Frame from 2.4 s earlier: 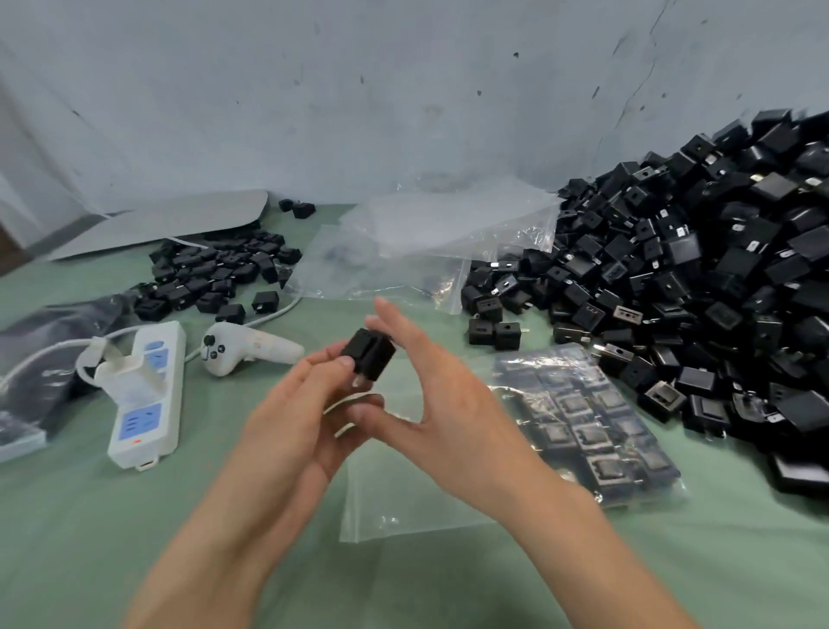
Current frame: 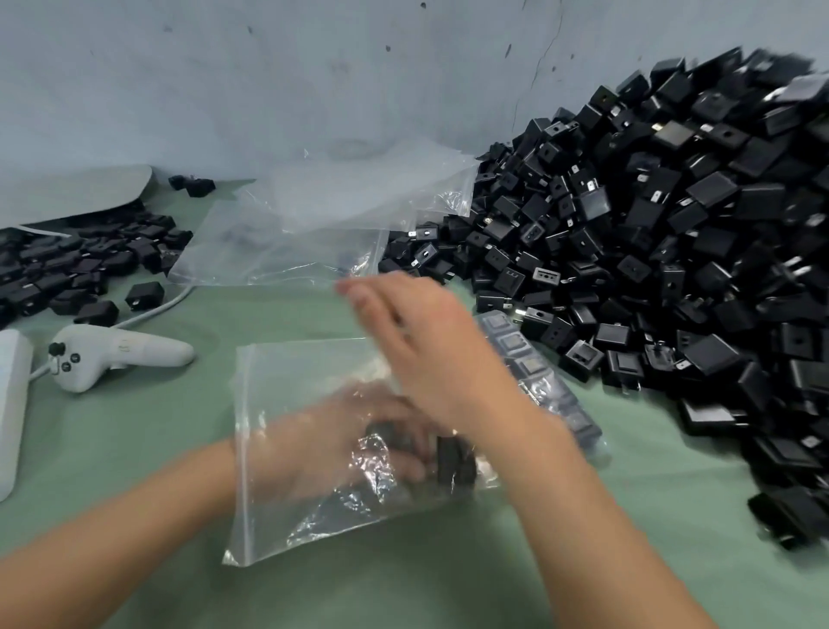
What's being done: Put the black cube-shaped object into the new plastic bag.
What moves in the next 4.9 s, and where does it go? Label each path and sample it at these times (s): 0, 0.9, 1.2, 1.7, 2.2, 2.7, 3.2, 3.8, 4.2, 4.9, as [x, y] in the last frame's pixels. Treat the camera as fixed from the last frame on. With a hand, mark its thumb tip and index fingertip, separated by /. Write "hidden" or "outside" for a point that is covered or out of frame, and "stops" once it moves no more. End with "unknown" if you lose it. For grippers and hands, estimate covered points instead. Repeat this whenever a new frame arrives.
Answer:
black cube charger: [392, 441] [486, 452] [494, 459] [494, 459] [494, 459] [494, 459] [494, 459] [494, 459] [494, 459] hidden
black cube charger: hidden hidden hidden hidden hidden hidden hidden hidden [633, 320] [414, 350]
black cube charger: hidden hidden hidden hidden [564, 345] [584, 357] [580, 355] [621, 318] [668, 279] [465, 335]
left hand: [418, 478]/[436, 431] [478, 450]/[441, 446] [373, 409]/[373, 422] [119, 386]/[140, 378] [113, 371]/[132, 367] [109, 373]/[132, 366] [120, 375]/[140, 369] [146, 369]/[166, 363] [155, 353]/[179, 343] [433, 367]/[402, 334]
right hand: [356, 293]/[336, 286] [475, 326]/[451, 316] [502, 310]/[478, 295] [551, 338]/[569, 313] [546, 362]/[574, 331] [562, 376]/[587, 340] [561, 367]/[586, 338] [585, 318]/[616, 297] [686, 235]/[662, 255] [467, 282]/[431, 278]

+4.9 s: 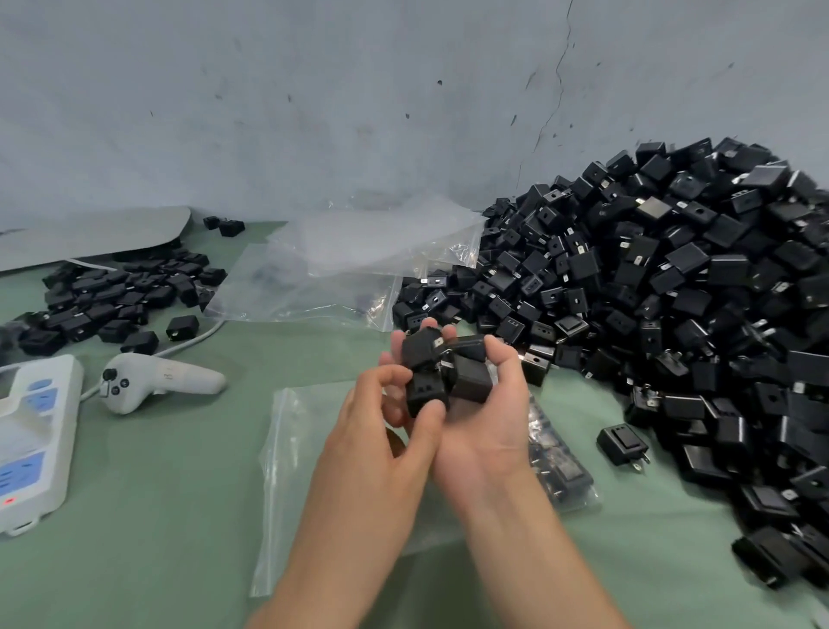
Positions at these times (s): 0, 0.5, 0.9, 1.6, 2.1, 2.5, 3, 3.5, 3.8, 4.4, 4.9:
clear zip bag holding chargers: [421, 473] [421, 473] [421, 473] [404, 468] [407, 466] [406, 471] [406, 464] [414, 456] [413, 456] [405, 460] [405, 460]
black cube charger: [426, 390] [406, 400] [220, 403] [308, 460] [323, 434] [362, 414] [415, 394] [417, 385] stops
black cube charger: [421, 348] [406, 355] [472, 351] [483, 356] [489, 360] [490, 361] [488, 362] [489, 362] [486, 362] [381, 385] [220, 451]
black cube charger: [469, 379] [452, 381] [510, 366] [514, 372] [520, 377] [520, 379] [521, 380] [521, 381] [516, 380] [423, 409] [486, 376]
black cube charger: [468, 348] [449, 350] [510, 340] [514, 346] [522, 351] [522, 353] [522, 354] [522, 354] [516, 353] [417, 365] [482, 346]
left hand: [442, 406]/[417, 376] [433, 425]/[403, 379] [247, 410]/[225, 387] [309, 491]/[309, 450] [282, 452]/[296, 440] [294, 384]/[332, 412] [352, 373]/[387, 400] [361, 374]/[389, 379] [336, 381]/[361, 395] [393, 399]/[379, 370] [228, 467]/[233, 435]
right hand: [472, 334]/[442, 329] [452, 342]/[424, 337] [508, 319]/[494, 329] [513, 326]/[496, 329] [521, 332]/[501, 336] [522, 336]/[502, 338] [523, 337]/[502, 338] [525, 338]/[505, 338] [519, 333]/[497, 337] [419, 350]/[380, 356] [483, 331]/[449, 332]

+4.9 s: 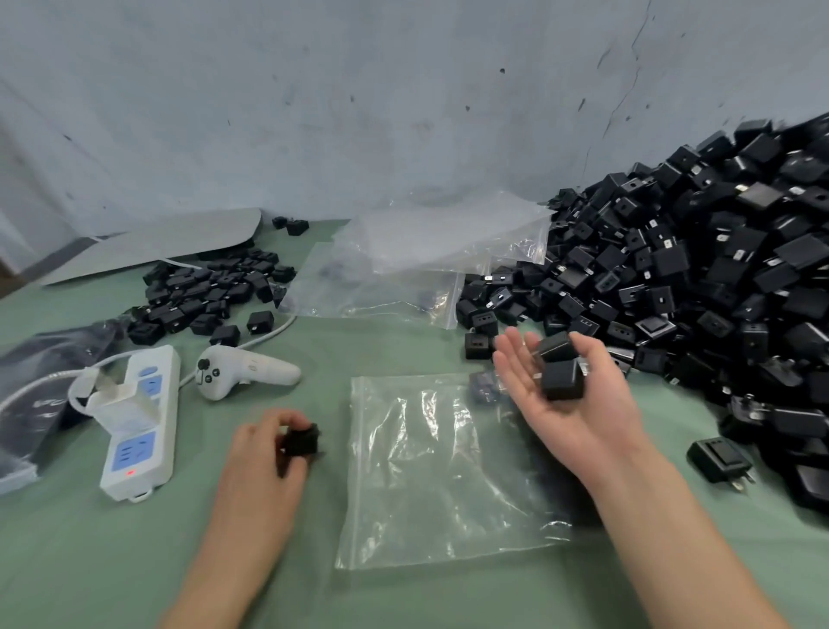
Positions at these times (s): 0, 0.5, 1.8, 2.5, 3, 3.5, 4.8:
clear zip bag holding chargers: [479, 464] [479, 464] [494, 451] [506, 464] [506, 464] [501, 461] [500, 451]
black cube charger: [301, 441] [387, 463] [498, 407] stops
black cube charger: [561, 379] [576, 378] [585, 388] [469, 380] [316, 416] [387, 460] [496, 434]
black cube charger: [557, 348] [573, 353] [584, 360] [556, 373] [533, 383] hidden hidden
left hand: [307, 456]/[314, 427] [323, 449]/[344, 423] [452, 387]/[450, 381] [465, 371]/[478, 359] [319, 405]/[319, 400] [343, 418]/[361, 419] [433, 398]/[434, 413]
right hand: [558, 333]/[521, 332] [577, 336]/[542, 334] [589, 342]/[555, 339] [441, 388]/[447, 366] [492, 361]/[497, 325] [522, 360]/[518, 338] [541, 354]/[536, 338]

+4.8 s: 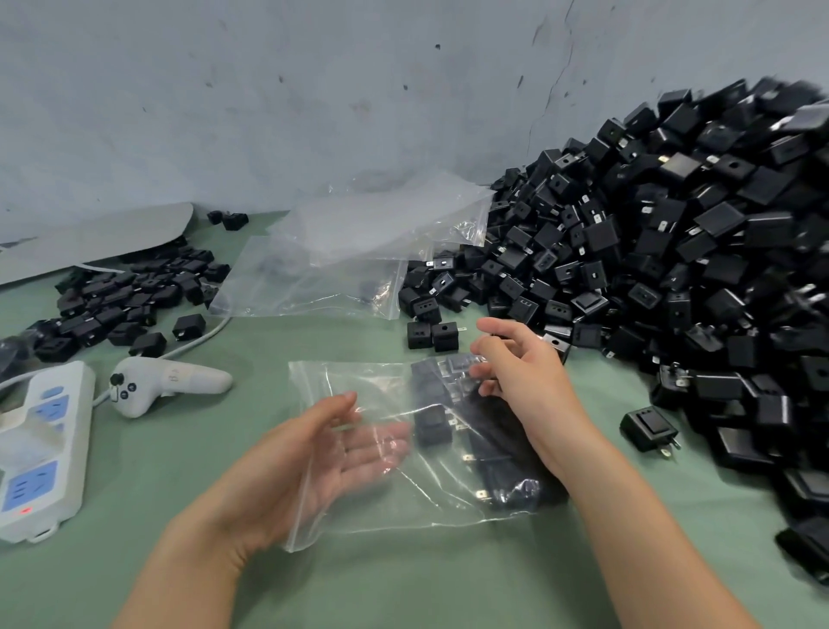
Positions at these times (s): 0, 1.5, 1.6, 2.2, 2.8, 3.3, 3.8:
black cube charger: hidden [254, 437] [302, 446] [378, 455] [439, 463] [443, 476] [452, 461]
left hand: [364, 395]/[369, 409] [242, 432]/[246, 426] [295, 443]/[301, 437] [364, 424]/[369, 419] [364, 422]/[358, 426] [397, 427]/[393, 445] [392, 430]/[386, 450]
right hand: [478, 338]/[472, 323] [484, 334]/[460, 303] [491, 347]/[462, 320] [478, 363]/[458, 342] [479, 366]/[460, 343] [473, 370]/[456, 346] [473, 371]/[457, 347]

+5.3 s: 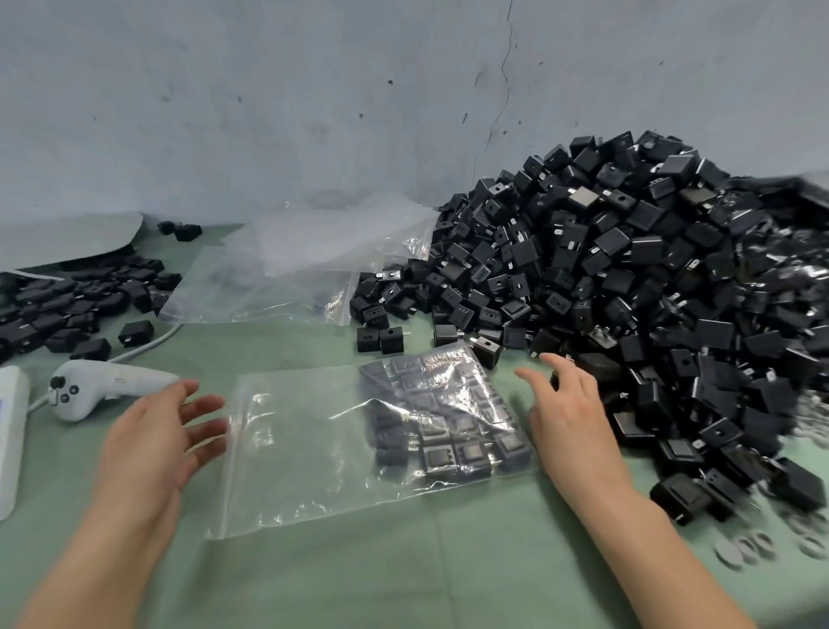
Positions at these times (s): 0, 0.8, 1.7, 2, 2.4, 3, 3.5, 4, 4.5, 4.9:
clear zip bag holding chargers: [369, 434] [369, 434] [378, 439] [378, 446] [379, 446] [379, 441] [382, 438] [383, 442] [383, 444] [388, 450]
black cube charger: hidden [359, 381] [256, 466] [261, 480] [293, 504] [295, 497] [317, 494] [340, 498] [358, 493] [388, 493]
left hand: [185, 384]/[200, 377] [360, 377]/[362, 374] [253, 492]/[271, 457] [208, 431]/[217, 416] [268, 468]/[274, 409] [265, 452]/[271, 411] [285, 470]/[301, 427] [325, 482]/[334, 434] [335, 488]/[350, 436] [311, 505]/[364, 438]
right hand: [549, 417]/[527, 376] [363, 348]/[348, 309] [419, 347]/[397, 323] [411, 360]/[387, 337] [410, 369]/[388, 348] [403, 382]/[391, 371] [406, 389]/[390, 380] [406, 391]/[389, 380] [402, 397]/[387, 385] [398, 401]/[385, 390]

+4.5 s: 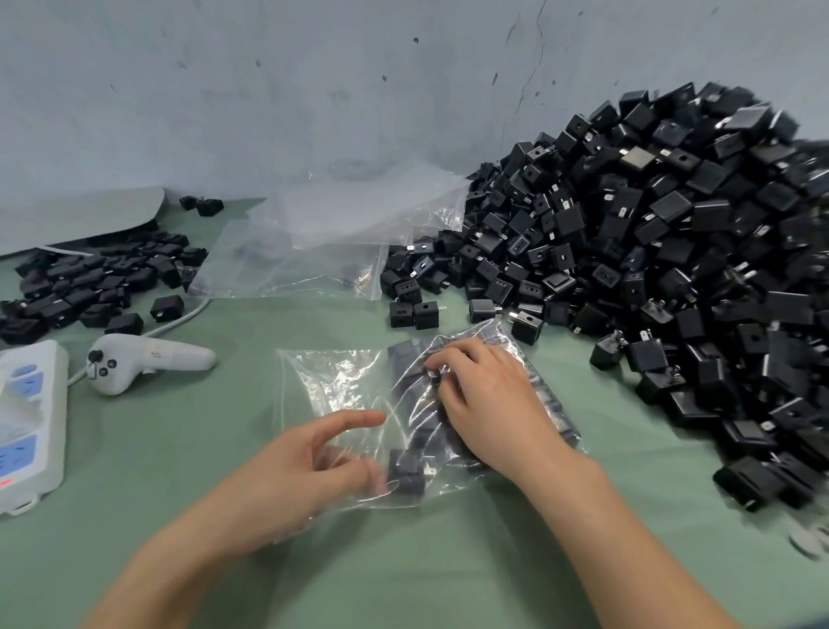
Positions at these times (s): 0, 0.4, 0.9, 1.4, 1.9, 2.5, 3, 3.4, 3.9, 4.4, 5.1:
clear zip bag holding chargers: [421, 421] [426, 428] [421, 431] [413, 422] [414, 423] [416, 420] [392, 434] [411, 430] stops
black cube charger: [407, 471] [435, 472] [440, 472] [440, 472] [440, 472] [440, 472] [440, 472] [440, 472] hidden hidden hidden
handful of black chargers: hidden hidden hidden [415, 315] [415, 315] [415, 315] [415, 315] [425, 306] [425, 270] [441, 280] [420, 293]
left hand: [382, 466]/[396, 413] [355, 482]/[409, 415] [362, 464]/[395, 415] [306, 432]/[324, 421] [313, 439]/[328, 428] [304, 432]/[317, 419] [256, 386]/[268, 372] [454, 307]/[421, 250] [446, 278]/[416, 250] [461, 284]/[452, 261] [436, 310]/[430, 262]
right hand: [444, 373]/[427, 361] [440, 377]/[425, 366] [433, 374]/[423, 353] [416, 449]/[391, 376] [405, 418]/[413, 346] [375, 394]/[381, 347] [412, 346]/[396, 333] [522, 291]/[503, 273] [550, 277]/[531, 257] [546, 278]/[528, 260] [543, 282]/[525, 263]

